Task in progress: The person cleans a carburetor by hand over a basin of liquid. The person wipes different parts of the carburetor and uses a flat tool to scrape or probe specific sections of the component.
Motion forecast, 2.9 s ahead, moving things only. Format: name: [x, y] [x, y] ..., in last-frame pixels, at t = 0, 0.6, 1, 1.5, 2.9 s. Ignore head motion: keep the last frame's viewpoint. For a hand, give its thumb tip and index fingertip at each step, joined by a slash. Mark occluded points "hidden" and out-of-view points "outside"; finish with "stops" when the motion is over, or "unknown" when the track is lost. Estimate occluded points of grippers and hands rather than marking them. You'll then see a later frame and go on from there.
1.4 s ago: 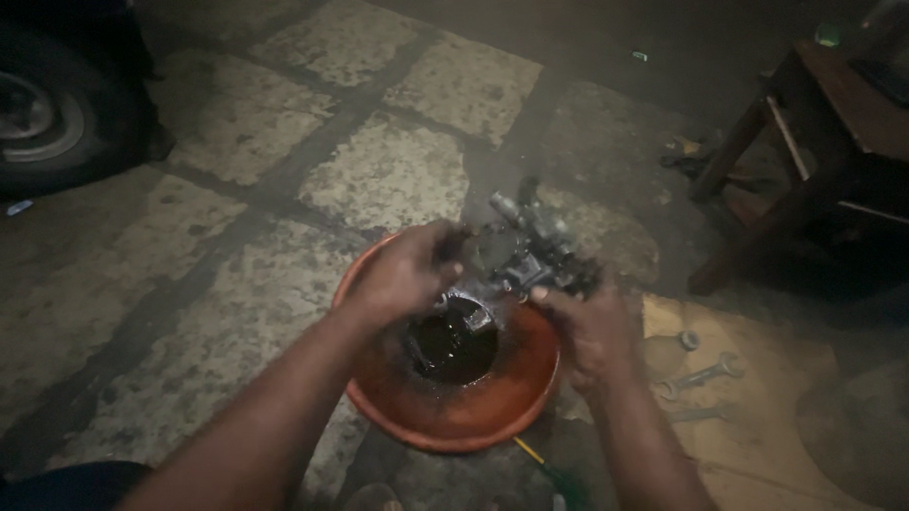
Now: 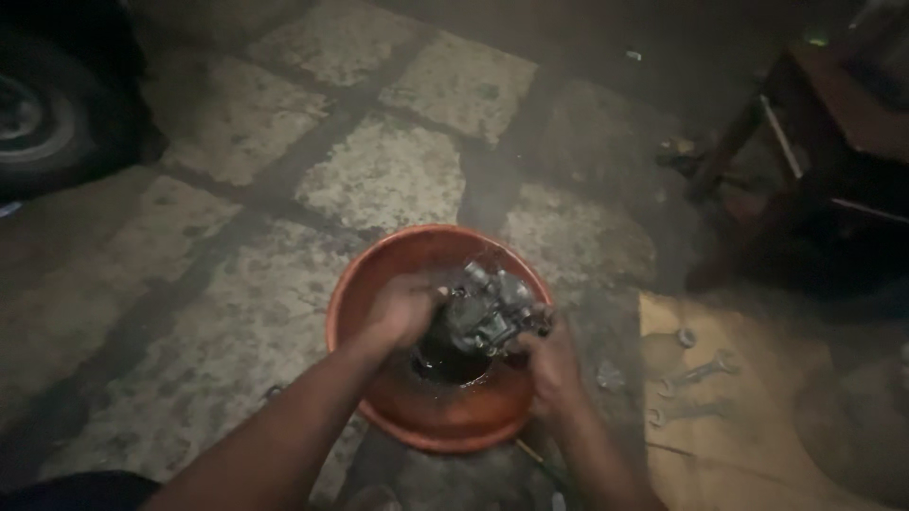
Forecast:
metal carburetor: [490, 308] [502, 301] [501, 306] [509, 307] [502, 311]
left hand: [443, 295]/[439, 304] [445, 302]/[463, 282] [462, 298]/[467, 284] [469, 302]/[477, 287] [457, 304]/[467, 293]
right hand: [513, 344]/[524, 311] [535, 321]/[532, 300] [528, 323]/[523, 306] [536, 324]/[522, 302] [520, 335]/[531, 305]

